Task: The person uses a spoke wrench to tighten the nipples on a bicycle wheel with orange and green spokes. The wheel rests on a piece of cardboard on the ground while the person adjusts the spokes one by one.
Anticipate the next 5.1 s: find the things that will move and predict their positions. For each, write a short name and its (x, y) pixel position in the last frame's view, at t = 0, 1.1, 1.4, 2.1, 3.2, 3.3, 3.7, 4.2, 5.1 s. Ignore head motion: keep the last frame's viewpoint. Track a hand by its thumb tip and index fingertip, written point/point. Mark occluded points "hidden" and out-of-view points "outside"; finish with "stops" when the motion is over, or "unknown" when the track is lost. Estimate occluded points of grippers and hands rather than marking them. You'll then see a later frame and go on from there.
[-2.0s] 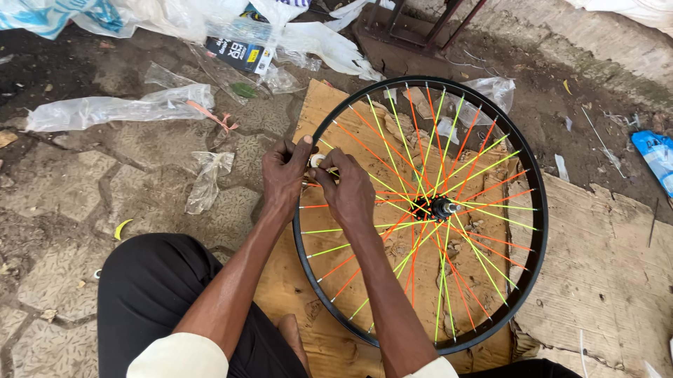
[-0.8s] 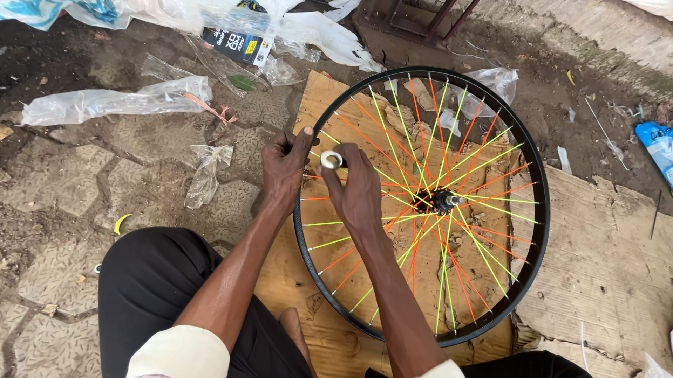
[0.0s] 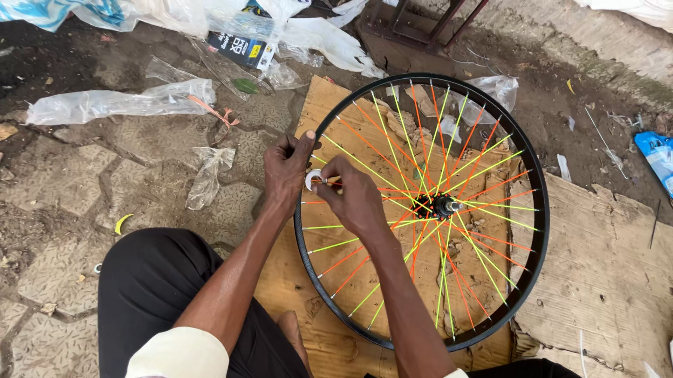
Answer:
round silver spoke wrench: (314, 180) (313, 182) (312, 181) (331, 143) (322, 161) stops
right hand: (314, 184)/(327, 176) (313, 193)/(320, 178) (310, 196)/(320, 189) (319, 153)/(343, 142) (325, 171)/(321, 151) (317, 170)/(323, 145) (320, 169)/(332, 150) (319, 172)/(328, 164) (316, 174)/(327, 167)

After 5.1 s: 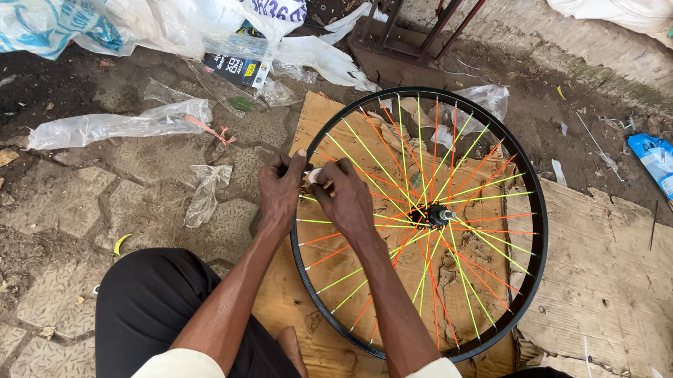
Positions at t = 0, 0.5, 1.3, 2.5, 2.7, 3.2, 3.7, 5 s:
round silver spoke wrench: (316, 176) (313, 173) (319, 178) (313, 196) (312, 199) (310, 198) (311, 195) (329, 151)
left hand: (301, 152)/(300, 175) (302, 150)/(301, 175) (302, 149)/(304, 170) (303, 147)/(307, 179) (303, 148)/(308, 180) (302, 147)/(308, 174) (303, 147)/(309, 170) (303, 151)/(310, 165)
right hand: (312, 189)/(323, 181) (311, 176)/(316, 170) (317, 175)/(332, 174) (307, 208)/(318, 195) (315, 204)/(329, 188) (312, 202)/(327, 191) (317, 201)/(322, 189) (329, 157)/(340, 152)

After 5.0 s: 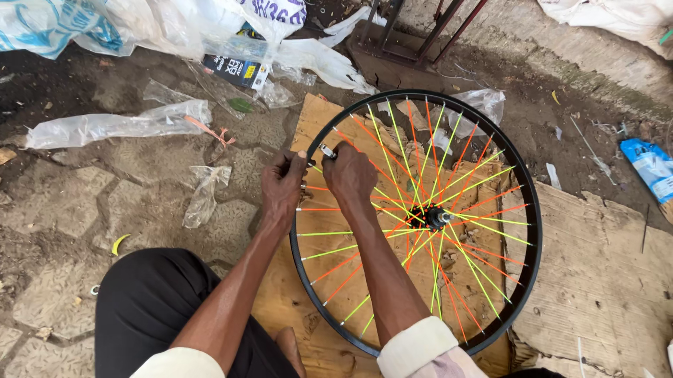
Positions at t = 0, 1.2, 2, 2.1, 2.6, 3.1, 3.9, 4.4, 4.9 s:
round silver spoke wrench: (328, 152) (320, 167) stops
right hand: (328, 159)/(339, 153) (319, 181)/(322, 161) (312, 181)/(322, 168) (317, 178)/(322, 167) (312, 178)/(319, 173) (312, 181)/(321, 170) (316, 179)/(322, 171) (313, 174)/(324, 166) (310, 176)/(327, 171)

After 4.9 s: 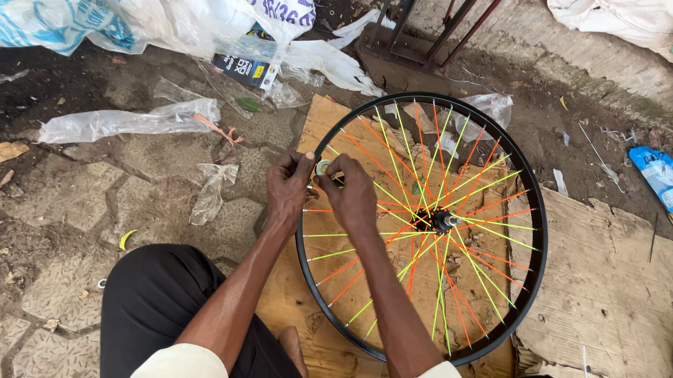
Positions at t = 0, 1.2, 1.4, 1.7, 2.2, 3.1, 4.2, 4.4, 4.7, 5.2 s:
round silver spoke wrench: (325, 168) (335, 187) (319, 186) (318, 187) (320, 188) (314, 187) (322, 183) (319, 187) (336, 156) (334, 162)
left hand: (310, 151)/(314, 165) (313, 150)/(318, 164) (312, 151)/(317, 162) (310, 150)/(316, 162) (310, 151)/(315, 160) (311, 152)/(315, 160) (312, 148)/(316, 160) (313, 149)/(318, 159) (316, 151)/(323, 150) (311, 149)/(318, 157)
right hand: (316, 176)/(332, 171) (334, 196)/(333, 182) (321, 197)/(320, 173) (317, 202)/(324, 185) (314, 202)/(323, 183) (319, 197)/(323, 193) (318, 197)/(326, 183) (315, 189)/(327, 187) (334, 155)/(346, 155) (334, 168)/(334, 160)

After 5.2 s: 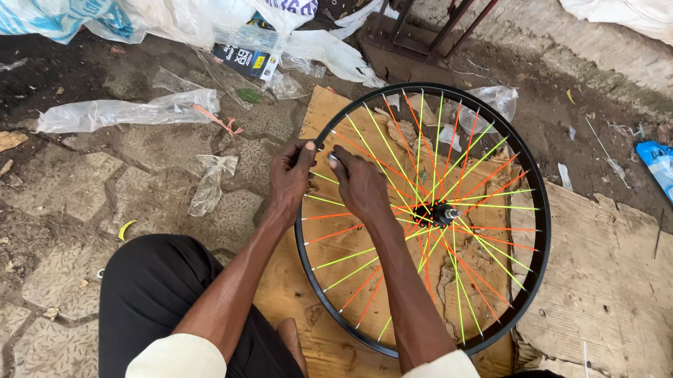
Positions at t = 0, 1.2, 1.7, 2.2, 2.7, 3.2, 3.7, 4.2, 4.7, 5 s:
round silver spoke wrench: (333, 158) (326, 157) (328, 159) (328, 162) (325, 159) (326, 158) (324, 159) (322, 182) (318, 180) (317, 179)
left hand: (310, 144)/(317, 152) (309, 145)/(316, 154) (311, 146)/(317, 156) (310, 149)/(316, 156) (310, 148)/(316, 154) (308, 148)/(314, 157) (310, 149)/(314, 156) (306, 146)/(305, 172) stops
right hand: (333, 163)/(333, 155) (319, 168)/(331, 155) (319, 165)/(329, 159) (324, 163)/(334, 161) (322, 157)/(330, 160) (328, 161)/(332, 162) (320, 170)/(329, 163) (322, 183)/(327, 174) (319, 194)/(330, 183) (321, 188)/(340, 172)

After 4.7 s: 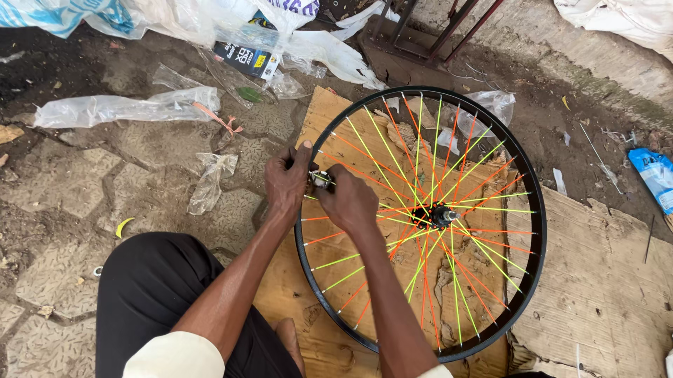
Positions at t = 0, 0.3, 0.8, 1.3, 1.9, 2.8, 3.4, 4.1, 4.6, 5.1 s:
right hand: (321, 193)/(331, 182) (323, 186)/(342, 171) (320, 188)/(330, 181) (320, 187)/(326, 176) (314, 182)/(333, 175) (314, 189)/(329, 175) (308, 189)/(327, 175) (327, 164)/(331, 176) (325, 186)/(333, 180) (316, 189)/(327, 182)

